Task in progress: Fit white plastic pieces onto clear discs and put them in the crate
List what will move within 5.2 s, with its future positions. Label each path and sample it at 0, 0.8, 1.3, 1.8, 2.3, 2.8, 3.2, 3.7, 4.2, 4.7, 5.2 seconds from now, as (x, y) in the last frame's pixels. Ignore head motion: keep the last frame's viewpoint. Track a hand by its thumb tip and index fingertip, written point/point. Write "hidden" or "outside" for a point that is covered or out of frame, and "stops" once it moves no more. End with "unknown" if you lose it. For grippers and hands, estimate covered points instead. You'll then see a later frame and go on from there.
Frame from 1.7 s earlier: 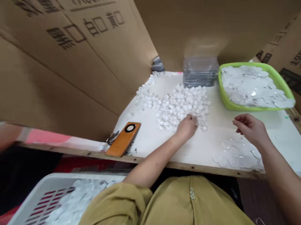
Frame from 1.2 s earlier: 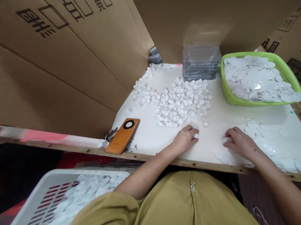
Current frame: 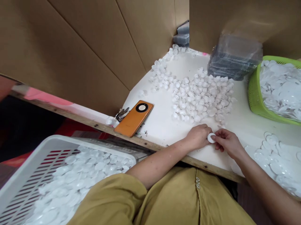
clear plastic disc: hidden hidden (251, 137) (245, 139) (219, 144) (210, 141) (210, 139) hidden hidden hidden hidden
clear plastic disc: hidden hidden hidden hidden hidden hidden hidden (246, 140) (252, 141) (228, 142) (218, 143)
right hand: (211, 136)/(216, 137) (218, 134)/(220, 135) (254, 141)/(251, 135) (245, 141)/(242, 137) (218, 143)/(220, 143) (209, 140)/(213, 138) (209, 140)/(212, 138) (245, 142)/(247, 139) (255, 141)/(252, 139) (229, 140)/(228, 141) (219, 141)/(219, 142)

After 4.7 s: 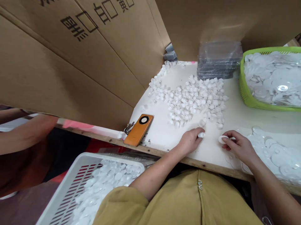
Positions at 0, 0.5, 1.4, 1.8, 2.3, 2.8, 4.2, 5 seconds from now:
clear plastic disc: (223, 139) (214, 141) (203, 140) (204, 140) (204, 139) hidden hidden hidden
clear plastic disc: hidden hidden hidden hidden hidden (240, 134) (205, 136) hidden
left hand: (202, 139)/(206, 134) (202, 139)/(205, 135) (206, 143)/(205, 139) (206, 144)/(205, 139) (205, 144)/(204, 139) (124, 174)/(124, 169) (207, 140)/(204, 136) unknown
right hand: (223, 137)/(224, 138) (213, 139)/(215, 141) (203, 138)/(208, 138) (202, 139)/(208, 139) (202, 139)/(205, 138) (238, 134)/(243, 131) (204, 136)/(208, 135) (224, 123)/(229, 123)

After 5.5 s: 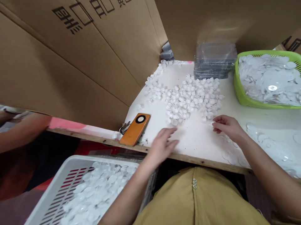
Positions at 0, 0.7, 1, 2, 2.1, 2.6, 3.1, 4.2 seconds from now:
clear plastic disc: hidden (220, 141) (217, 135) (204, 137) (205, 136) (203, 136) (205, 136) hidden
left hand: (177, 141)/(176, 131) (203, 141)/(205, 135) (203, 140)/(204, 135) (207, 140)/(203, 136) (207, 139)/(203, 136) (206, 142)/(204, 137) (206, 139)/(203, 136) (118, 163)/(117, 162)
right hand: (212, 125)/(213, 123) (222, 143)/(220, 139) (215, 135)/(214, 135) (202, 135)/(207, 135) (202, 135)/(207, 134) (201, 135)/(207, 134) (202, 134)/(208, 135) (242, 125)/(247, 124)

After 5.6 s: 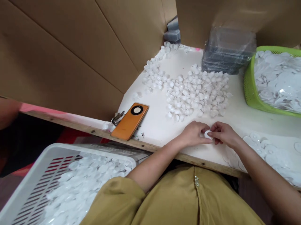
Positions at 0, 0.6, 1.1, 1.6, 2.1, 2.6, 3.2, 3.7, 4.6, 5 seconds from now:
clear plastic disc: hidden hidden (246, 140) (244, 144) (213, 135) (207, 134) (206, 135) (206, 134) hidden hidden
clear plastic disc: hidden hidden hidden hidden hidden hidden hidden hidden (246, 141) (237, 130)
left hand: (212, 142)/(209, 131) (208, 139)/(208, 132) (99, 176)/(97, 174) (199, 115)/(202, 115) (209, 138)/(210, 132) (207, 140)/(207, 135) (207, 142)/(207, 135) (207, 139)/(206, 134) unknown
right hand: (208, 134)/(212, 132) (209, 133)/(212, 133) (250, 136)/(254, 136) (246, 142)/(242, 136) (215, 134)/(216, 134) (207, 133)/(212, 133) (205, 134)/(210, 134) (204, 134)/(210, 133) (245, 140)/(251, 139) (236, 131)/(236, 127)

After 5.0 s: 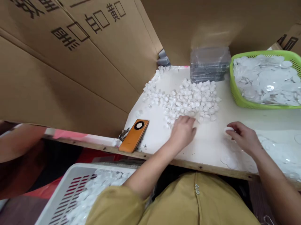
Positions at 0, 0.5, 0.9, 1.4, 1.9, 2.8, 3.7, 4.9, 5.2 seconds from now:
small white plastic piece: hidden (205, 136) (204, 139) (203, 139) (202, 139) (176, 147) hidden hidden hidden
clear plastic disc: (229, 130) (220, 131) (211, 139) (204, 139) (203, 139) (177, 148) hidden hidden hidden
small white plastic piece: hidden hidden hidden hidden hidden hidden hidden (218, 129) (197, 135)
clear plastic disc: hidden hidden hidden hidden hidden hidden hidden (233, 125) (227, 129)
left hand: (192, 127)/(192, 121) (205, 138)/(206, 132) (206, 143)/(205, 138) (207, 145)/(205, 140) (206, 145)/(204, 139) (177, 151)/(179, 148) (192, 128)/(194, 125) (217, 132)/(219, 128) (197, 138)/(201, 133)
right hand: (227, 130)/(228, 127) (219, 131)/(221, 132) (209, 137)/(212, 138) (201, 137)/(207, 137) (201, 137)/(206, 137) (223, 142)/(226, 141) (223, 133)/(222, 133) (232, 122)/(233, 123) (226, 126)/(227, 125)

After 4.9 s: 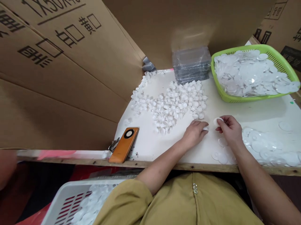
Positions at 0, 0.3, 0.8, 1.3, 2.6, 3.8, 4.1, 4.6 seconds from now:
small white plastic piece: (206, 128) (187, 136) (190, 139) (187, 139) hidden hidden hidden hidden
clear plastic disc: (219, 122) (214, 126) (193, 139) (189, 139) hidden hidden hidden hidden
left hand: (205, 131)/(207, 126) (187, 140)/(190, 134) (190, 143)/(191, 138) (191, 145)/(190, 137) (86, 221)/(91, 210) (194, 112)/(196, 109) (190, 115)/(191, 112) (195, 118)/(195, 114)
right hand: (217, 119)/(220, 120) (212, 124)/(215, 122) (190, 138)/(196, 138) (187, 138)/(192, 135) unknown

